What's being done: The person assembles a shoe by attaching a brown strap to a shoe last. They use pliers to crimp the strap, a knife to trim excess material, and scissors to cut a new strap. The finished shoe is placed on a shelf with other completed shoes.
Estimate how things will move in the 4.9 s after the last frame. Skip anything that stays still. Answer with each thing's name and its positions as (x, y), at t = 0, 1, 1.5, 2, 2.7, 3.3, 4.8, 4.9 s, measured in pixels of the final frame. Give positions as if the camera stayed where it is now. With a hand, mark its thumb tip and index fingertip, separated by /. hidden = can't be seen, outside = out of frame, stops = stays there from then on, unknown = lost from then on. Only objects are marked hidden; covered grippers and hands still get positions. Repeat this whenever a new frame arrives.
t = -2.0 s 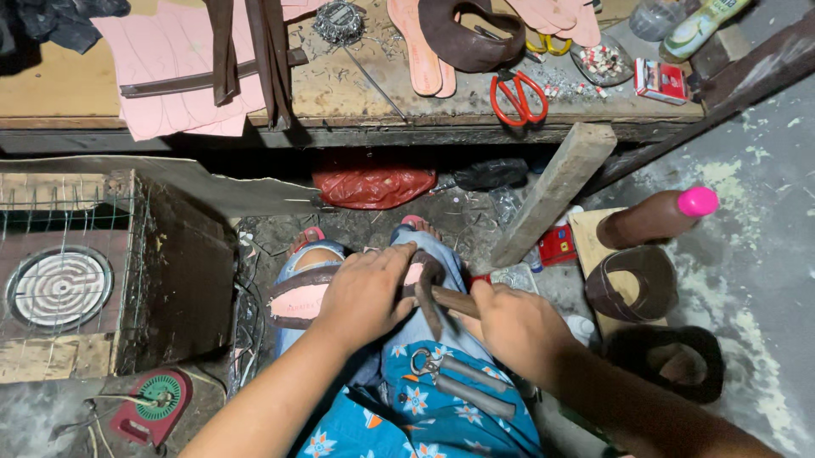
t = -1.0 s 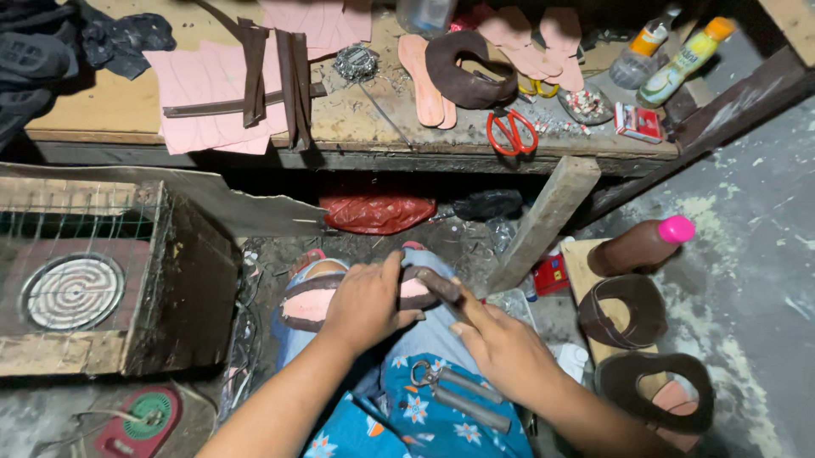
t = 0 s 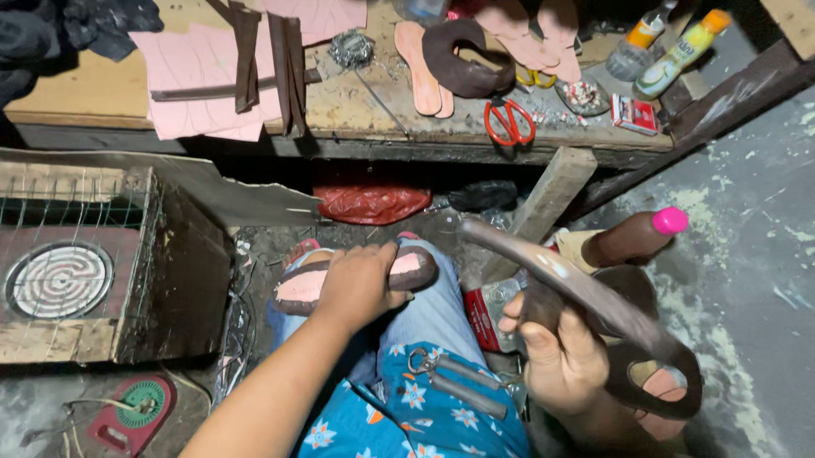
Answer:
brown shoe on a wooden last: (357, 280) (356, 285) (365, 280) (361, 274) (325, 289) (302, 307) (316, 309) (302, 278)
cobbler's hammer with wooden handle: (550, 293) (578, 277) (535, 269) (462, 277) (482, 266) (421, 245) (436, 255) (484, 223)
left hand: (403, 295)/(393, 253) (407, 308)/(391, 262) (422, 293)/(410, 236) (394, 295)/(357, 235) (357, 311)/(310, 250) (257, 286)/(271, 228) (272, 251)/(308, 240) (222, 233)/(271, 228)
right hand: (532, 317)/(543, 281) (548, 314)/(534, 294) (508, 310)/(504, 296) (461, 322)/(462, 301) (471, 307)/(471, 259) (434, 290)/(430, 236) (456, 303)/(449, 258) (471, 291)/(468, 240)

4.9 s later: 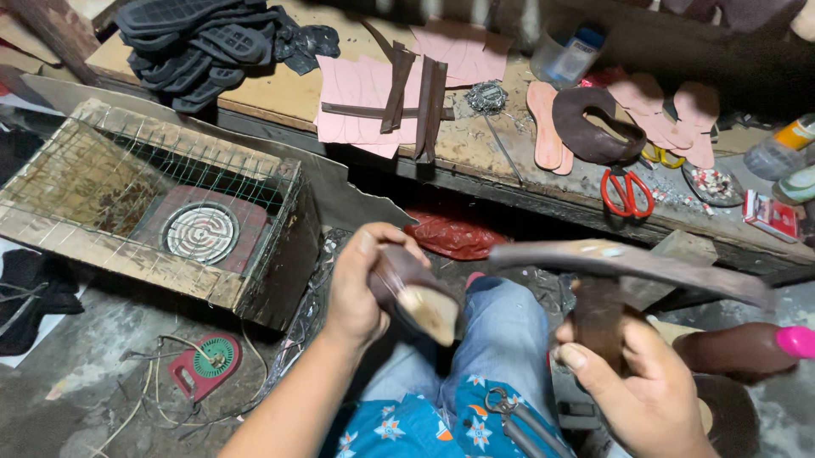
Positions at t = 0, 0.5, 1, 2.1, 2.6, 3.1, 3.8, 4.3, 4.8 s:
brown shoe on a wooden last: (414, 293) (454, 309) (466, 314) (464, 316) (465, 315) (467, 322) (468, 327) (469, 321) (467, 319)
cobbler's hammer with wooden handle: (601, 290) (544, 344) (558, 336) (541, 365) (538, 358) (539, 336) (556, 342) (569, 353) (575, 371)
left hand: (363, 236)/(398, 242) (398, 261)/(409, 270) (450, 324)/(446, 291) (456, 325)/(436, 307) (457, 321)/(436, 302) (455, 331)/(447, 308) (456, 342)/(451, 314) (457, 332)/(451, 308) (456, 328)/(448, 306)
right hand: (573, 354)/(578, 302) (514, 367)/(509, 354) (555, 369)/(564, 337) (546, 398)/(551, 365) (542, 385)/(549, 363) (543, 371)/(554, 340) (552, 373)/(564, 347) (569, 379)/(575, 359) (575, 390)/(581, 367)

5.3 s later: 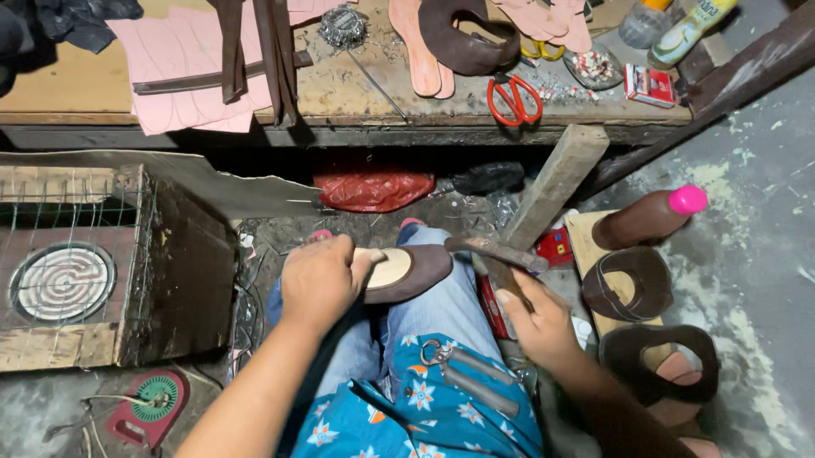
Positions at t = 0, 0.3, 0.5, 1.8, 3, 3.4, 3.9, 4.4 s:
brown shoe on a wooden last: (382, 274) (378, 268) (380, 268) (392, 286) (387, 265) (389, 263) (388, 266) (385, 257)
cobbler's hammer with wooden handle: (500, 267) (454, 282) (444, 282) (481, 284) (519, 260) (472, 257) (497, 257) (526, 246)
left hand: (376, 258)/(346, 266) (374, 232)/(344, 248) (373, 231)/(344, 246) (374, 317)/(373, 252) (381, 288)/(392, 251) (384, 273)/(396, 251) (383, 276)/(397, 254) (384, 303)/(379, 227)
right hand: (504, 297)/(505, 271) (465, 312)/(462, 286) (457, 313)/(456, 291) (487, 306)/(490, 284) (520, 292)/(529, 262) (476, 291)/(483, 261) (506, 286)/(513, 264) (522, 280)/(536, 244)

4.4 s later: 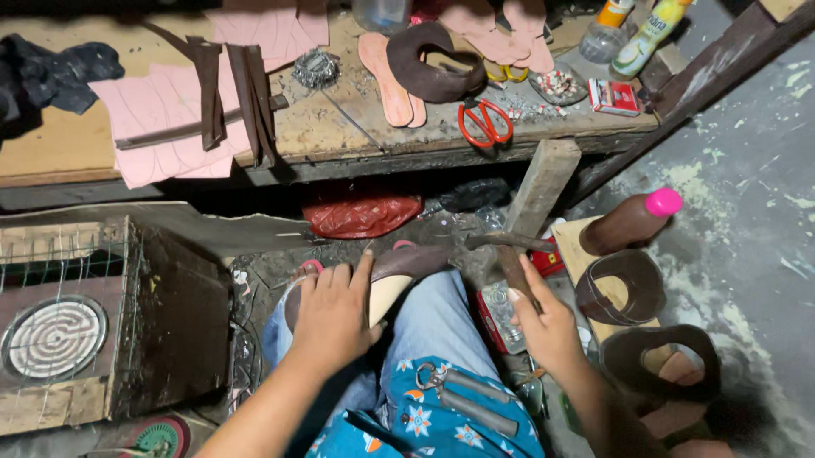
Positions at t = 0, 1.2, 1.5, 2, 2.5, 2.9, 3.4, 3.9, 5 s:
brown shoe on a wooden last: (373, 285) (352, 275) (316, 288) (266, 307) (245, 278) (267, 287) (246, 303) (267, 302) (263, 273)
cobbler's hammer with wooden handle: (512, 261) (475, 254) (406, 266) (369, 268) (373, 251) (393, 256) (503, 339) (498, 299) (394, 119)
left hand: (376, 331)/(364, 256) (364, 290)/(352, 248) (337, 303)/(321, 262) (278, 316)/(264, 276) (257, 285)/(232, 245) (219, 281)/(259, 259) (192, 290)/(247, 265) (206, 284)/(273, 265) (269, 275)/(224, 246)
right hand: (511, 295)/(522, 258) (491, 307)/(495, 255) (435, 308)/(426, 279) (391, 310)/(389, 258) (388, 287)/(388, 242) (399, 291)/(402, 277) (486, 332)/(494, 299) (501, 324)/(500, 287) (291, 234)/(280, 233)

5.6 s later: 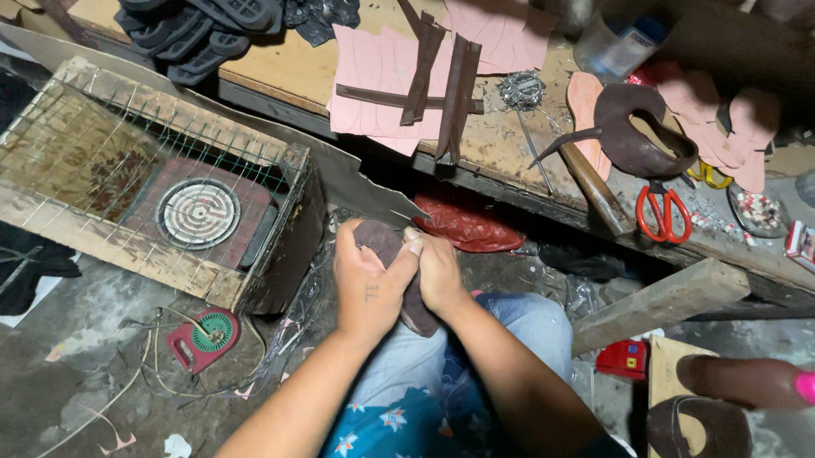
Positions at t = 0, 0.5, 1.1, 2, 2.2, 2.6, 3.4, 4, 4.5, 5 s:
brown shoe on a wooden last: (399, 274) (392, 305) (381, 299) (388, 276) (394, 272) (418, 298) (416, 276) (382, 246) (376, 233) (423, 303)
grey-handled pliers: hidden hidden (549, 410) (419, 347) (414, 339) (439, 363) (433, 322) (496, 153) stops
left hand: (414, 242)/(378, 225) (339, 218)/(369, 222) (348, 216)/(401, 229) (367, 205)/(392, 211) (359, 209)/(402, 221) (398, 244)/(432, 246) (402, 215)/(417, 243) (366, 209)/(377, 203) (336, 191)/(359, 185) (386, 245)/(393, 235)
right hand: (415, 235)/(408, 251) (449, 333)/(443, 305) (539, 409)/(539, 393) (414, 341)/(390, 326) (412, 327)/(383, 320) (444, 339)/(404, 342) (416, 307)/(398, 306) (480, 164)/(504, 128) (462, 180)/(477, 157) (425, 350)/(443, 288)

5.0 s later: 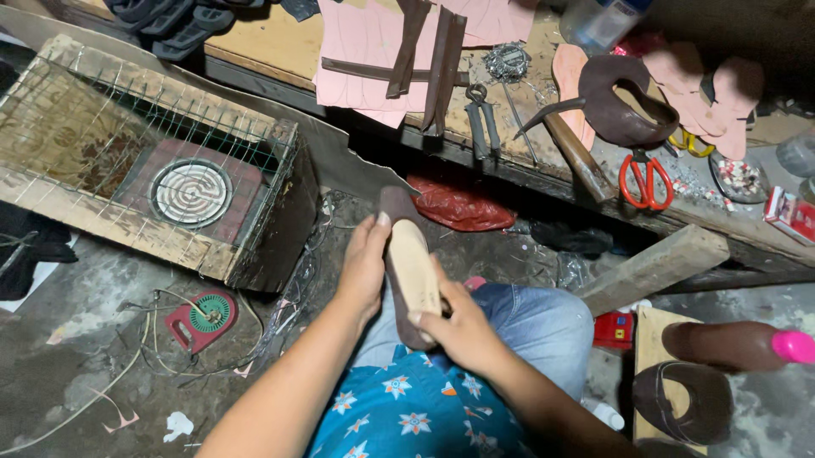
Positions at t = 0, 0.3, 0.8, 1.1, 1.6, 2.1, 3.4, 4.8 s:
brown shoe on a wooden last: (410, 267) (398, 288) (383, 292) (388, 275) (388, 248) stops
brown leather strap: (438, 71) (438, 71) (438, 71) (438, 71) (437, 67) outside (400, 254) (412, 260)
left hand: (376, 217)/(382, 210) (402, 258)/(384, 230) (379, 266)/(361, 237) (395, 233)/(388, 209) (432, 109)/(429, 104) (361, 13)/(377, 12) (398, 262)/(407, 257) (335, 245)/(336, 231)
right hand: (415, 318)/(432, 258) (403, 323)/(424, 277) (419, 243)/(420, 229) (432, 134)/(454, 118) (443, 127)/(446, 90) (425, 133)/(433, 107) (415, 283)/(410, 287) (496, 283)/(486, 276)

